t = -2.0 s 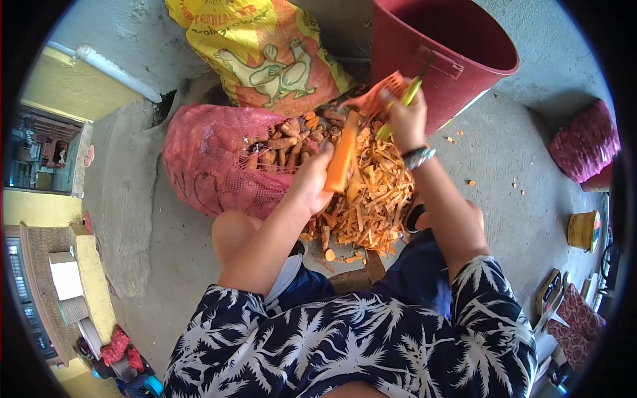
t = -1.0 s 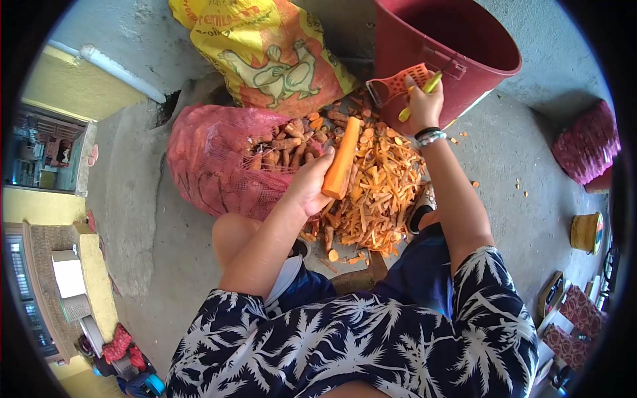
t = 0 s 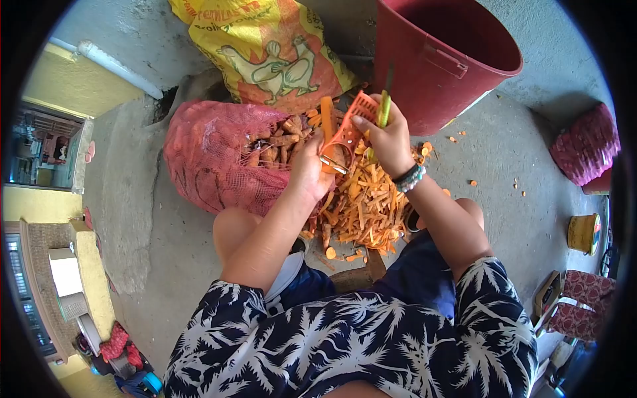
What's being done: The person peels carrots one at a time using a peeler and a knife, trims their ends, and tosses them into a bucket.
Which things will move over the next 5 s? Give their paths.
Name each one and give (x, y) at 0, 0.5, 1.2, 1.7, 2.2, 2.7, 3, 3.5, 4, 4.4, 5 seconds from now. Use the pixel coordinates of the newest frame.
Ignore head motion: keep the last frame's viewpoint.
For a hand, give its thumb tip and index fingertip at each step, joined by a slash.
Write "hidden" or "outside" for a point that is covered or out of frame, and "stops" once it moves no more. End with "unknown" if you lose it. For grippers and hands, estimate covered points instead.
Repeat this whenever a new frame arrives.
slender carrot: (327, 124) (344, 152) (343, 140) (367, 140) (364, 127) (376, 104) (349, 122) (338, 152) (326, 126) (340, 154) (369, 37)
orange plastic peeler: (352, 126) (387, 80) (356, 113) (407, 103) (426, 117) (428, 137) (412, 138) (407, 121) (351, 129) (379, 94) (412, 118)
knife with yellow-green handle: (384, 106) (418, 73) (389, 92) (431, 89) (417, 118) (422, 114) (401, 107) (412, 93) (383, 110) (408, 86) (415, 94)
left hand: (317, 129)/(336, 126) (327, 143)/(344, 144) (330, 149)/(340, 144) (340, 166)/(338, 157) (371, 145)/(365, 137) (370, 114)/(373, 107) (338, 115)/(331, 107) (326, 168)/(317, 149) (316, 130)/(333, 127) (315, 132)/(344, 140) (370, 16)/(376, 35)
right hand: (357, 118)/(366, 101) (393, 72)/(402, 63) (363, 101)/(369, 84) (408, 98)/(413, 84) (429, 128)/(429, 119) (432, 124)/(428, 113) (413, 121)/(409, 107) (412, 112)/(415, 97) (358, 124)/(369, 108) (384, 90)/(394, 78) (418, 112)/(421, 98)

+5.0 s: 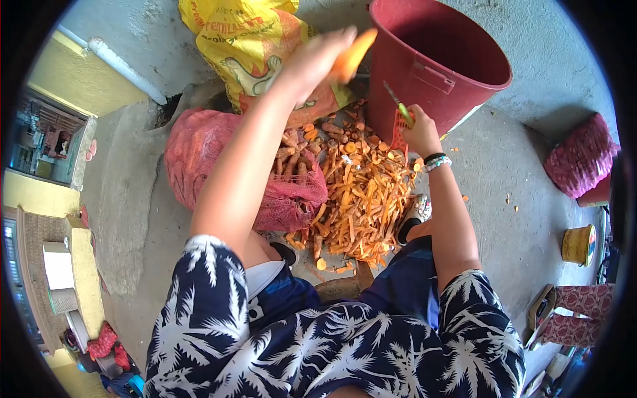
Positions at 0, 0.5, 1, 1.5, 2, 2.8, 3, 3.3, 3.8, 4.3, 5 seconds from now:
large thick carrot: hidden hidden hidden (296, 161) (278, 128) (294, 140) (291, 140) (300, 141) (304, 143) (309, 148) (315, 166)
orange plastic peeler: (399, 132) (399, 130) (381, 127) (383, 135) (362, 169) (348, 204) (328, 208) (325, 201) (328, 197) (334, 189) (341, 136)
knife with yellow-green handle: (402, 109) (401, 109) (379, 105) (381, 114) (364, 145) (349, 175) (344, 173) (341, 168) (342, 168) (340, 163) (349, 159)
left hand: (355, 37)/(362, 54) (266, 110)/(263, 97) (297, 158)/(294, 154) (303, 169)/(292, 166) (267, 106)/(280, 108) (302, 143)/(295, 132) (285, 134)/(285, 131) (292, 138)/(292, 133) (292, 139)/(290, 135) (289, 144)/(295, 143) (296, 146)/(305, 150)
right hand: (405, 127)/(408, 113) (402, 126)/(407, 109) (383, 120)/(384, 106) (384, 122)/(384, 112) (365, 154)/(364, 138) (350, 193)/(348, 190) (329, 188)/(327, 181) (329, 185)/(326, 179) (332, 183)/(323, 171) (334, 173)/(332, 164) (353, 146)/(347, 130)

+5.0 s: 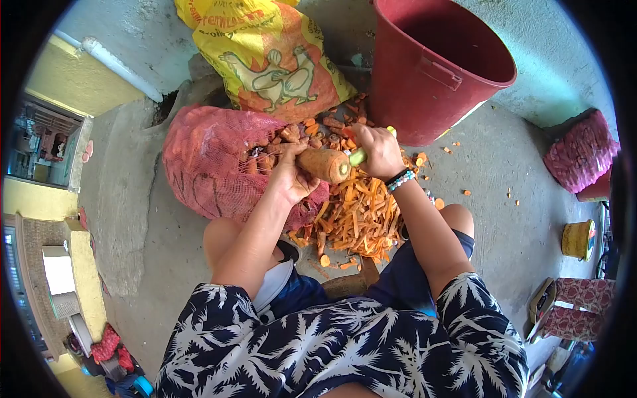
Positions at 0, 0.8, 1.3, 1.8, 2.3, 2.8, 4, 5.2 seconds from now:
large thick carrot: (322, 164) (303, 137) (327, 162) (328, 165) (330, 161) (335, 163) (335, 161) (315, 151)
orange plastic peeler: (350, 133) (355, 123) (403, 95) (397, 95) (378, 99) (376, 104) (383, 99) (364, 123)
knife with yellow-green handle: (358, 156) (392, 117) (432, 98) (427, 96) (410, 98) (410, 98) (416, 100) (404, 117)
left hand: (303, 144)/(311, 147) (284, 121)/(303, 120) (317, 145)/(336, 153) (316, 146)/(334, 153) (317, 145)/(331, 149) (321, 147)/(341, 154) (320, 142)/(343, 153) (296, 136)/(319, 140)
right hand: (362, 143)/(356, 127) (362, 117)/(370, 112) (408, 89)/(418, 87) (403, 88)/(412, 85) (384, 94)/(392, 86) (382, 98)/(389, 89) (392, 92)/(398, 87) (371, 119)/(379, 109)

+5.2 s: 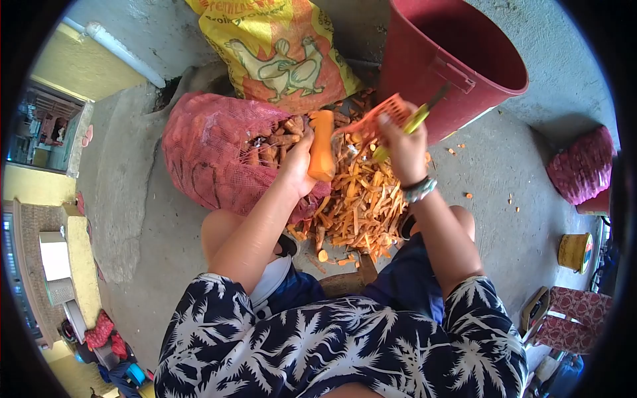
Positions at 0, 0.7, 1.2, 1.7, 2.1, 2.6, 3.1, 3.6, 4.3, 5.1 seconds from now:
large thick carrot: (321, 145) (332, 153) (320, 142) (345, 166) (326, 137) (327, 139) (342, 147) (347, 154) (347, 151) (390, 30)
orange plastic peeler: (375, 120) (373, 123) (371, 128) (409, 95) (368, 131) (373, 122) (411, 97) (383, 102) (422, 91) (423, 107)
knife with yellow-green handle: (417, 117) (411, 119) (415, 122) (439, 99) (407, 126) (413, 122) (447, 101) (421, 97) (456, 101) (459, 112)
left hand: (303, 129)/(325, 134) (301, 122)/(326, 129) (303, 126)/(322, 131) (335, 145)/(356, 158) (313, 128)/(331, 128) (314, 125)/(332, 128) (331, 133)/(350, 143) (332, 131)/(352, 140) (333, 137)/(356, 147) (359, 19)/(375, 22)
right hand: (383, 116)/(392, 107) (377, 118)/(386, 105) (382, 120)/(389, 111) (416, 86)/(425, 81) (373, 126)/(381, 114) (377, 120)/(387, 111) (421, 91)/(428, 87) (391, 97)/(397, 87) (433, 86)/(436, 86) (435, 102)/(440, 100)

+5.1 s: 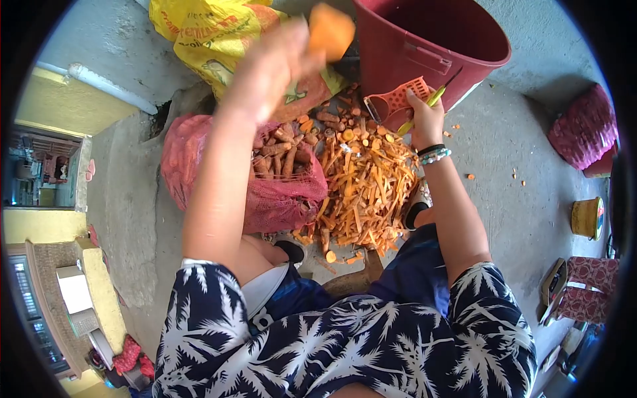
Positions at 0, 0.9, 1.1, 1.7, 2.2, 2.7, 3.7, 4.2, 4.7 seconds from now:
medium carrot: hidden (296, 152) (303, 127) (302, 150) (282, 138) (290, 140) (334, 159) (285, 159) (301, 161)
orange plastic peeler: (397, 99) (374, 101) (366, 109) (347, 185) (353, 192) (319, 201) (326, 196) (347, 122) (345, 127)
knife with yellow-green handle: (436, 97) (402, 95) (388, 97) (346, 150) (340, 162) (336, 163) (365, 130) (380, 115) (378, 119)
left hand: (293, 31)/(313, 28) (298, 159)/(288, 156) (306, 130)/(305, 131) (300, 160)/(299, 161) (279, 141)/(288, 134) (283, 140)/(283, 132) (330, 164)/(325, 140) (269, 134)/(288, 133) (287, 145)/(303, 144)
right hand: (409, 91)/(415, 87) (378, 95)/(384, 91) (368, 105)/(372, 95) (339, 164)/(344, 157) (348, 174)/(349, 168) (321, 182)/(319, 181) (320, 172)/(317, 169) (352, 117)/(356, 112) (349, 124)/(356, 117)

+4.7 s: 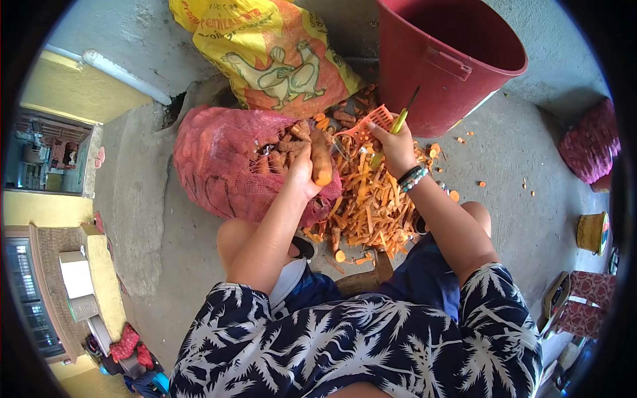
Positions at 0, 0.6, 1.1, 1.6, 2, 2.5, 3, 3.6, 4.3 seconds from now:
medium carrot: (320, 157) (336, 151) (315, 141) (321, 140) (342, 155) (346, 156) (342, 152) (346, 156) (340, 161)
orange plastic peeler: (367, 125) (374, 97) (347, 132) (357, 124) (407, 89) (394, 92) (370, 112) (392, 93) (379, 96)
knife with yellow-green handle: (400, 120) (405, 94) (383, 118) (394, 117) (437, 92) (427, 92) (403, 103) (425, 91) (414, 88)
left hand: (307, 141)/(323, 140) (321, 133)/(337, 138) (300, 129)/(319, 127) (310, 126)/(326, 124) (329, 136)/(345, 142) (334, 138)/(353, 145) (325, 133)/(347, 137) (331, 142)/(350, 148) (323, 140)/(344, 149)
right hand: (371, 123)/(379, 117) (377, 96)/(388, 84) (350, 129)/(359, 114) (360, 120)/(371, 109) (411, 84)/(420, 80) (398, 89)/(406, 82) (371, 114)/(378, 99) (397, 89)/(406, 82) (383, 91)/(390, 82)

